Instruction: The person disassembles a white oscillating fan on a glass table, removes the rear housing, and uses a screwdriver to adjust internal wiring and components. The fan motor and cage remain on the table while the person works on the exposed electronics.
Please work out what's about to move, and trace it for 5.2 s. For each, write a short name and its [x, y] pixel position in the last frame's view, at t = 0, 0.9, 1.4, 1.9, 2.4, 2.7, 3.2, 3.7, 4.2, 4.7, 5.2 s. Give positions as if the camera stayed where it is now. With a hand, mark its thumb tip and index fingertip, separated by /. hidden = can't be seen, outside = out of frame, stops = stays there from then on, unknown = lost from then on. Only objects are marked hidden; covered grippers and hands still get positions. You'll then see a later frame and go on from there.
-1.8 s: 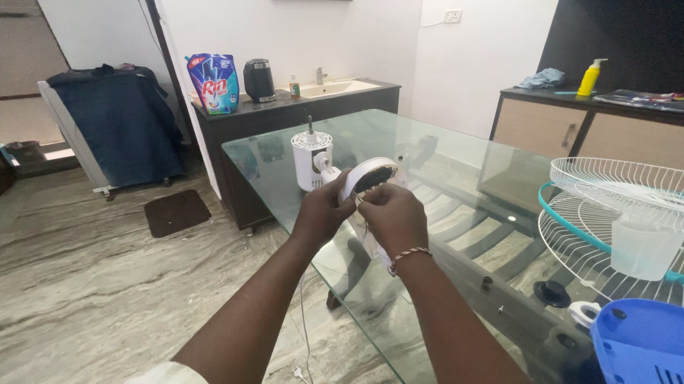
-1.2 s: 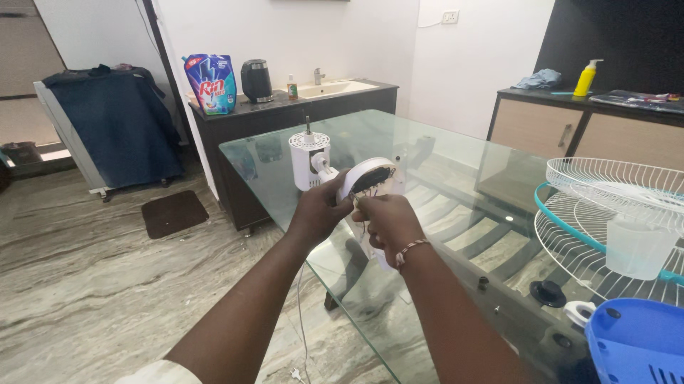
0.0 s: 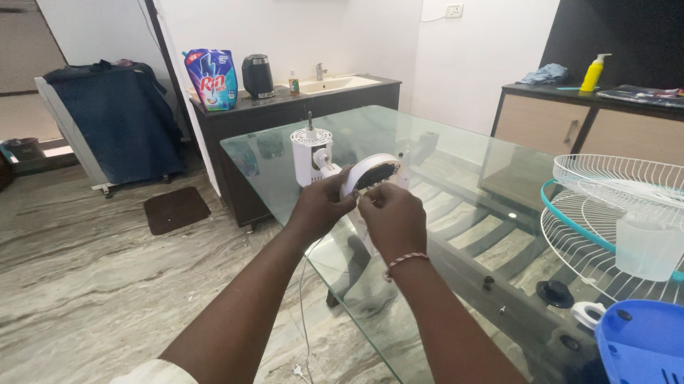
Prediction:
white fan body with motor and open base: [354, 176] [354, 184] [356, 189] [358, 187] [357, 188] [357, 189] [360, 190] [363, 190] [360, 188] stops
green-handled screwdriver: hidden hidden hidden hidden hidden hidden hidden [449, 288] [520, 278] [517, 279] [525, 282]
left hand: [357, 197]/[351, 166] [359, 205]/[338, 169] [356, 230]/[336, 206] [361, 236]/[353, 227] [370, 242]/[366, 248] [369, 243]/[366, 251] [369, 245]/[366, 252] [371, 246]/[369, 251] [367, 243]/[366, 249] stops
right hand: [361, 196]/[368, 200] [396, 252]/[406, 246] [390, 264]/[403, 234] [389, 259]/[396, 249] [388, 263]/[396, 250] [400, 266]/[400, 256] [515, 291]/[508, 280] [442, 284]/[449, 275] [507, 281]/[503, 273] [496, 277]/[501, 270] [497, 288]/[500, 275]

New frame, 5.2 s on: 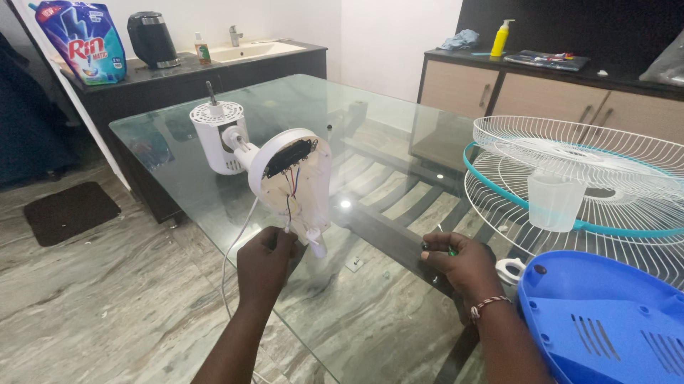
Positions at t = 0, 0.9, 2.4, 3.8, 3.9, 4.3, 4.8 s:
green-handled screwdriver: [450, 249] [442, 250] [453, 237] [410, 234] [402, 233] [372, 246] [397, 257]
left hand: [289, 232]/[293, 238] [292, 234]/[294, 237] [362, 267]/[356, 258] [359, 266]/[353, 264] [358, 267]/[354, 264] [352, 266]/[351, 266] [348, 258]/[345, 260]
right hand: [426, 258]/[428, 244] [418, 261]/[422, 249] [442, 247]/[435, 244] [383, 256]/[396, 245] [376, 255]/[388, 246] [358, 269]/[359, 263] [352, 265]/[356, 259]

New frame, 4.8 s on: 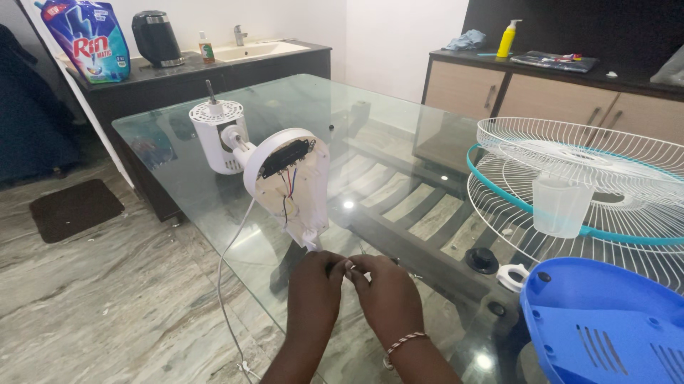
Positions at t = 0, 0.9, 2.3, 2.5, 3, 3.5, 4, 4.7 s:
green-handled screwdriver: [393, 261] [372, 263] [372, 266] [371, 263] [373, 262] [371, 261] [371, 258] [366, 220]
small white plastic clamp: [352, 267] [348, 264] [344, 265] [343, 264] [348, 264] [346, 263] [344, 261] [337, 208]
left hand: [344, 262]/[341, 263] [324, 251]/[304, 246] [326, 238]/[317, 236] [319, 241]/[318, 232] [295, 229]/[290, 219] [325, 238]/[304, 226] [328, 228]/[307, 215] [314, 200]/[292, 193]
right hand: [348, 269]/[352, 262] [348, 262]/[352, 258] [345, 266]/[352, 264] [348, 265]/[351, 261] [350, 263]/[353, 259] [347, 263]/[352, 260] [344, 255]/[351, 258] [336, 210]/[342, 205]

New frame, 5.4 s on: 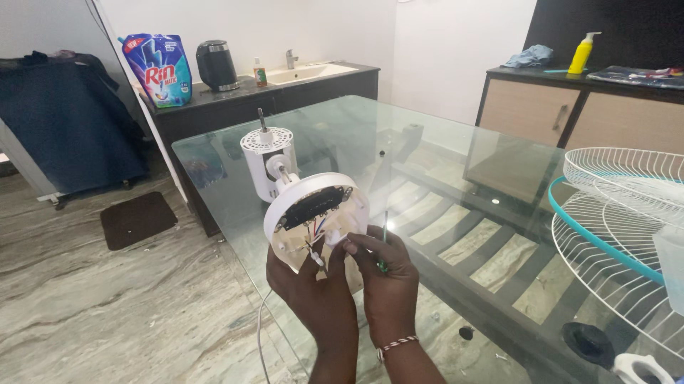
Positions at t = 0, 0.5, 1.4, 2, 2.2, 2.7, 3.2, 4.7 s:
green-handled screwdriver: [383, 258] [380, 256] [373, 239] [374, 233] [374, 231] [389, 254] [397, 266] [505, 312]
small white plastic clamp: [345, 241] [342, 242] [344, 248] [350, 250] [351, 253] [357, 255] [363, 261] [362, 258]
left hand: [344, 248]/[321, 237] [339, 253]/[319, 237] [340, 258]/[320, 242] [346, 259]/[318, 239] [352, 261]/[305, 238] [356, 262]/[319, 237] [364, 266]/[340, 245] [364, 270]/[335, 250]
right hand: [348, 246]/[351, 234] [349, 248]/[350, 232] [350, 256]/[351, 240] [357, 256]/[360, 243] [359, 253]/[362, 240] [360, 256]/[369, 248] [373, 265]/[370, 256] [480, 324]/[470, 295]

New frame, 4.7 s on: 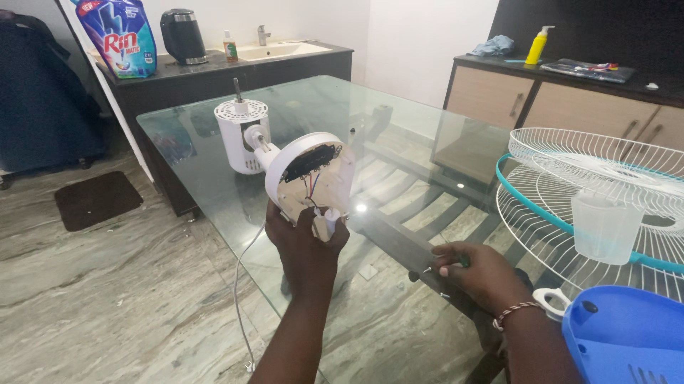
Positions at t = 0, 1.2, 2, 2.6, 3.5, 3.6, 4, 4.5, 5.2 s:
white fan body with motor and open base: [297, 172] [296, 173] [295, 172] [291, 174] [287, 172] [288, 174] [290, 173] [282, 172] [281, 173]
green-handled screwdriver: [460, 260] [448, 227] [360, 184] [350, 183] [348, 192] [348, 193] [346, 198] stops
small white plastic clamp: [341, 215] [339, 211] [334, 205] [324, 202] [316, 194] stops
left hand: [343, 226]/[317, 208] [341, 220]/[322, 209] [334, 216]/[308, 198] [319, 215]/[293, 202] [325, 214]/[300, 203] [325, 214]/[295, 207] [316, 214]/[310, 198] [310, 202]/[276, 192] [311, 201]/[279, 193]
right hand: [440, 271]/[432, 249] [425, 228]/[428, 228] [346, 204]/[345, 196] [337, 206]/[335, 191] [329, 200]/[325, 186] [329, 192]/[329, 185] [325, 192]/[334, 187] [320, 197]/[323, 188] [321, 195]/[353, 183]

